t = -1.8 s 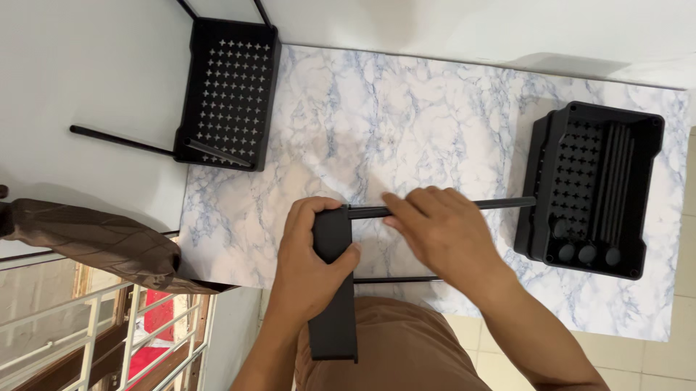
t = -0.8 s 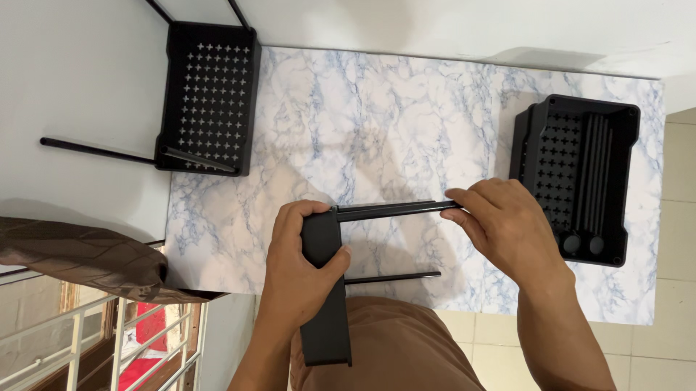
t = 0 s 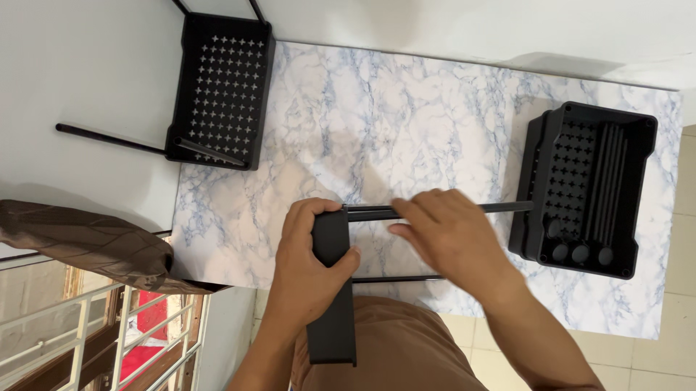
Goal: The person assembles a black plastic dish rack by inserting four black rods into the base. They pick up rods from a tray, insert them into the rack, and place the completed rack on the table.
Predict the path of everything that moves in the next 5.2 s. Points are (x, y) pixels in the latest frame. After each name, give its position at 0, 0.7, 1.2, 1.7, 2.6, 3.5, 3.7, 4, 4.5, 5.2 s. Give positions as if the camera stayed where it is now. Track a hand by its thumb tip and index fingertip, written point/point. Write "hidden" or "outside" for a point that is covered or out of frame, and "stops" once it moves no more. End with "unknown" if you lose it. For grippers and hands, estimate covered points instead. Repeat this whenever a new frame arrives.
right hand: (390, 230)/(395, 204) (353, 224)/(356, 211) (400, 222)/(405, 201) (408, 224)/(410, 200) (449, 216)/(463, 194) (355, 224)/(356, 214) (351, 226)/(353, 215) (368, 229)/(369, 206) (383, 223)/(391, 212) (453, 213)/(457, 196)

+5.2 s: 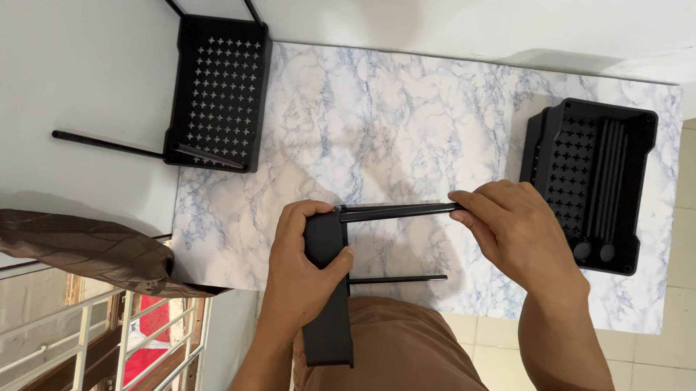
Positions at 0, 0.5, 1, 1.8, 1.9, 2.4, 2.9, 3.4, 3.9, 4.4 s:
right hand: (451, 213)/(455, 196) (446, 216)/(448, 193) (368, 232)/(368, 206) (349, 228)/(353, 215) (354, 232)/(357, 215) (384, 225)/(392, 212) (427, 219)/(430, 195) (451, 219)/(453, 202) (419, 224)/(421, 196) (351, 230)/(351, 213)

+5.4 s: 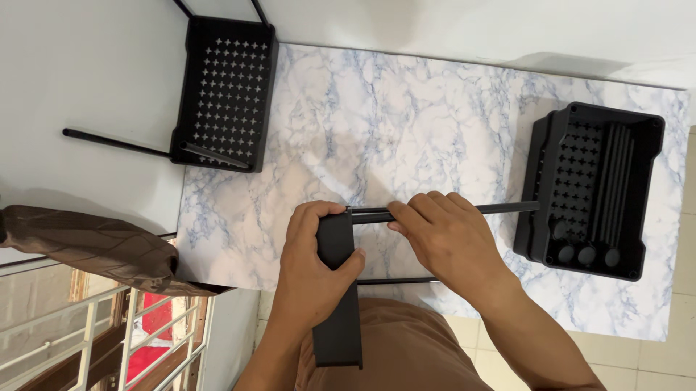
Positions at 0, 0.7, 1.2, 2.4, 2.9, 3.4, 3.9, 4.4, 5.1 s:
black plastic rack basket: (336, 290) (330, 286) (331, 288) (339, 284) (343, 283) (341, 285) (336, 286) (332, 282) (308, 227)
black rod: (446, 212) (437, 207) (440, 210) (443, 201) (449, 208) (447, 210) (443, 209) (439, 205) (417, 166)
left hand: (359, 252)/(341, 210) (352, 249)/(333, 209) (353, 240)/(334, 210) (351, 240)/(332, 210) (362, 236)/(341, 206) (362, 239)/(340, 210) (360, 241)/(339, 212) (355, 243)/(315, 191) (330, 269)/(286, 201)
right hand: (391, 223)/(396, 210) (452, 213)/(458, 186) (457, 215)/(465, 201) (355, 221)/(357, 211) (363, 222)/(364, 204) (390, 223)/(397, 213) (424, 224)/(432, 201) (455, 213)/(474, 204) (430, 180)/(443, 164)

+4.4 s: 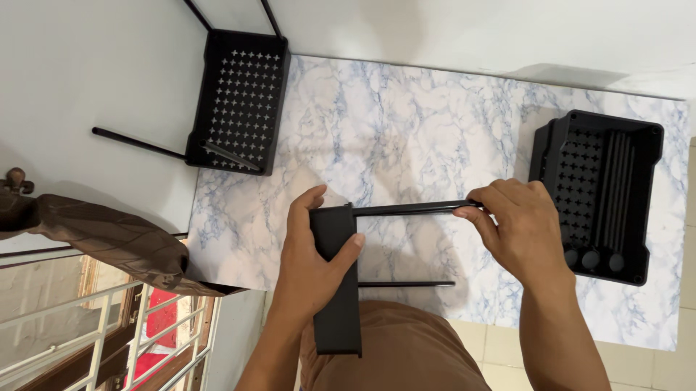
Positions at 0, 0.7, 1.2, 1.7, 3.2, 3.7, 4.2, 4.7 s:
black plastic rack basket: (336, 280) (315, 225) (307, 225) (301, 206) (291, 228) stops
black rod: (440, 206) (419, 168) (414, 170) (404, 158) (388, 176) stops
left hand: (358, 237)/(321, 187) (335, 262)/(293, 196) (305, 249)/(283, 209) (290, 287)/(265, 247) (440, 364)/(450, 374) (547, 291)/(552, 285) (583, 238)/(586, 230) (596, 221)/(581, 204)
right hand: (454, 209)/(473, 201) (430, 178)/(443, 163) (368, 266)/(357, 243) (368, 307)/(363, 286) outside (640, 308)/(645, 298) (626, 268)/(626, 263) (613, 251)/(604, 242)

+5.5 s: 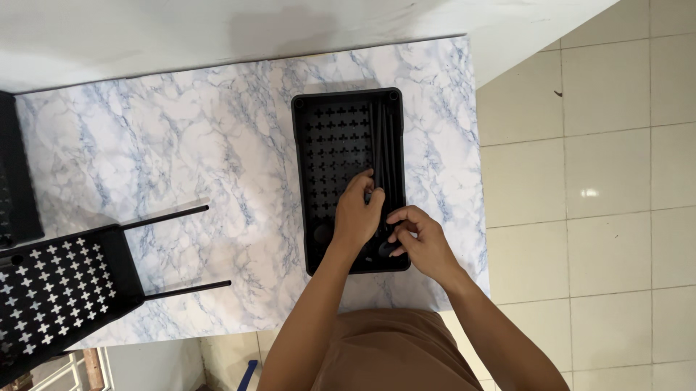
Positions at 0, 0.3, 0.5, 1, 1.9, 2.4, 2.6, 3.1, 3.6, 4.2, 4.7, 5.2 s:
black rod: (375, 168) (366, 177) (360, 188) (318, 283) (251, 338) (137, 352) (105, 357) (137, 340) (160, 338) (85, 372) outside (104, 369)
left hand: (378, 187)/(375, 189) (367, 194)/(367, 185) (367, 222)/(372, 215) (276, 286)/(281, 275) outside/(176, 374) outside outside outside outside outside outside outside
right hand: (401, 230)/(390, 221) (400, 231)/(390, 224) (393, 240)/(380, 233) (377, 306)/(372, 298) (294, 327)/(290, 315) (105, 389)/(104, 380) (79, 388)/(79, 379) (121, 345)/(116, 335) (140, 351)/(157, 358) (68, 370)/(64, 371) (70, 382)/(79, 349) (84, 385)/(101, 363)

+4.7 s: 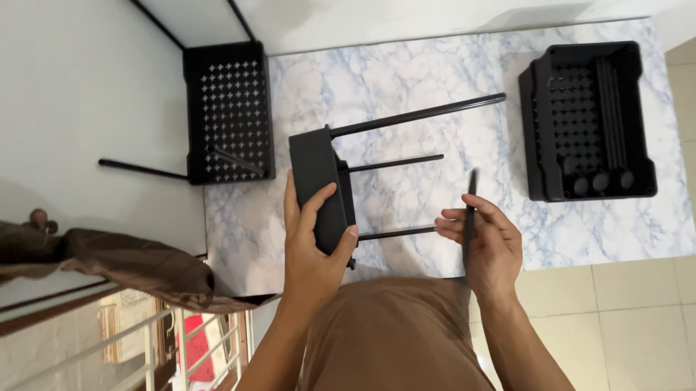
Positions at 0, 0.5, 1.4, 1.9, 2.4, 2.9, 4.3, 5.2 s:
black plastic rack basket: (322, 198) (324, 198) (332, 200) (331, 200) (330, 198) (335, 198) (341, 196) (328, 179)
black rod: (418, 114) (424, 115) (440, 115) (441, 116) (439, 115) (444, 115) (443, 116) (427, 95)
black rod: (469, 234) (456, 227) (451, 242) (450, 243) (454, 244) (458, 244) (458, 244) (448, 223)
left hand: (353, 226)/(333, 186) (341, 218)/(328, 183) (340, 208)/(335, 180) (341, 209)/(334, 181) (339, 209)/(334, 181) (347, 207)/(342, 181) (369, 216)/(348, 179) (359, 204)/(341, 162)
right hand: (474, 215)/(466, 195) (445, 238)/(448, 225) (443, 250)/(442, 235) (437, 251)/(439, 237) (442, 254)/(434, 236) (432, 256)/(426, 237) (383, 265)/(379, 250) (427, 233)/(431, 216)

